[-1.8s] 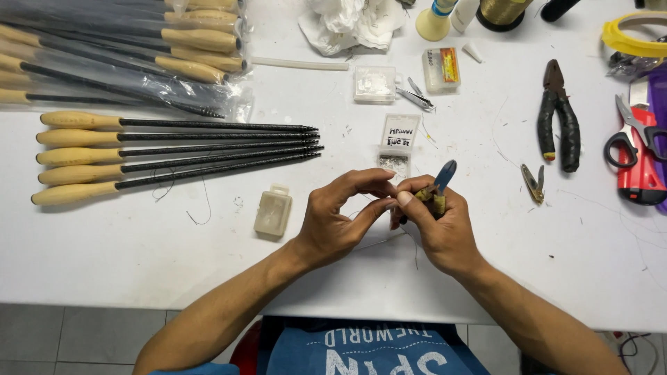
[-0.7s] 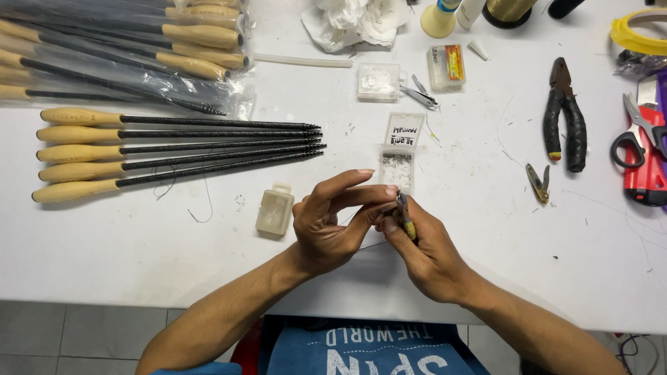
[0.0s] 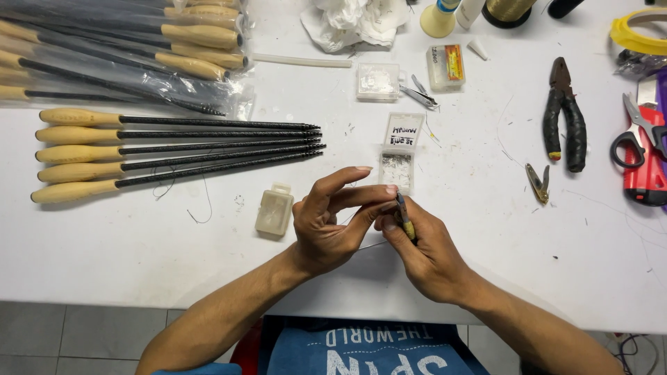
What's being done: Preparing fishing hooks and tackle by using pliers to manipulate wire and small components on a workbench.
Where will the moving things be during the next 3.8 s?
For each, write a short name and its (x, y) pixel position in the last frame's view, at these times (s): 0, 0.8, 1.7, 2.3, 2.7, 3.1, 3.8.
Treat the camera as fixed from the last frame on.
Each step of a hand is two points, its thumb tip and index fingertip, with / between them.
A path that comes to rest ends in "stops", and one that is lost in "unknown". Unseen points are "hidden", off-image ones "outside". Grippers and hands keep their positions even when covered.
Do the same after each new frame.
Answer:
thin metal wire with attached line: (371, 246) (375, 245) (372, 244) (373, 244) (365, 247) (351, 253) (351, 256)
left hand: (388, 201)/(369, 167) (389, 204)/(369, 169) (390, 202)/(374, 172) (391, 202)/(376, 170) (393, 199)/(396, 181) (391, 200)/(398, 193) (398, 190)/(400, 186)
right hand: (391, 216)/(372, 223) (391, 214)/(378, 231) (392, 214)/(378, 233) (388, 213)/(382, 235) (377, 220)/(383, 240) (367, 236)/(387, 253) (367, 224)/(393, 242)

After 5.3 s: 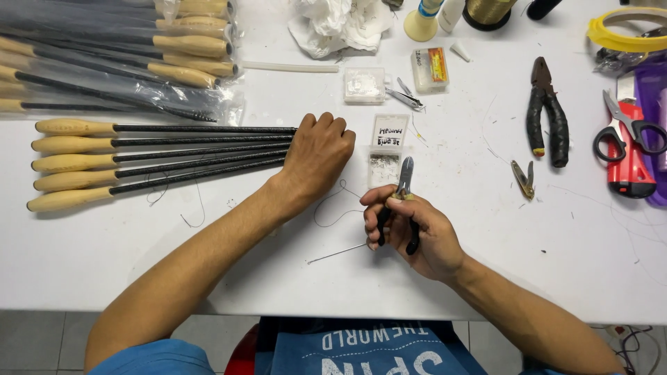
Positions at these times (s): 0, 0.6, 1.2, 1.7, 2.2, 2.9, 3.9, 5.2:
small pliers with yellow and black handles: (401, 203) (413, 193) (504, 203) (569, 226) (582, 234) stops
clear hinged box with handwritten label: (385, 168) (385, 168) (385, 168) (385, 168) (385, 168) (386, 167) (387, 169) (514, 77)
thin metal wire with attached line: (348, 250) (363, 244) (355, 247) stops
left hand: (338, 143)/(343, 142) (352, 291)/(309, 284) unknown
right hand: (395, 202)/(361, 198) (411, 179)/(381, 191) (489, 211)/(490, 182) (557, 232)/(559, 205) (484, 193)/(492, 157) (391, 185)/(389, 159) (391, 188)/(391, 137) (527, 99)/(538, 62)

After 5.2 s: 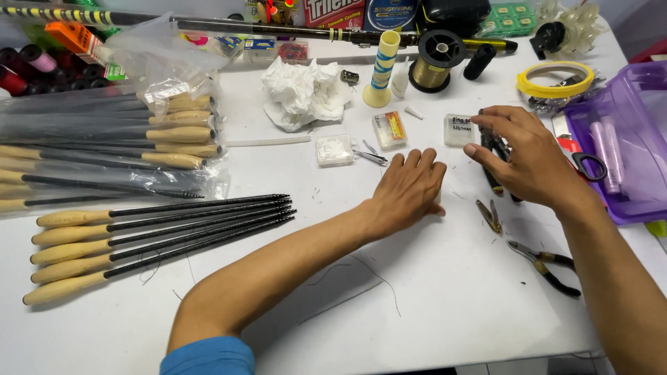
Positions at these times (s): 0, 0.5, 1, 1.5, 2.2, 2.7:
silver nail clipper: (370, 156) (370, 156) (370, 156) (362, 154) (397, 179) (426, 207)
left hand: (438, 211)/(430, 175) (383, 207)/(377, 208) (242, 187)/(242, 192) (232, 209)/(228, 206) (260, 239)/(248, 229) (260, 232)/(251, 226)
right hand: (470, 150)/(472, 119) (443, 159)/(439, 140) (381, 158)/(378, 150) (371, 159)/(372, 152) (401, 193)/(408, 174) (420, 220)/(430, 215)

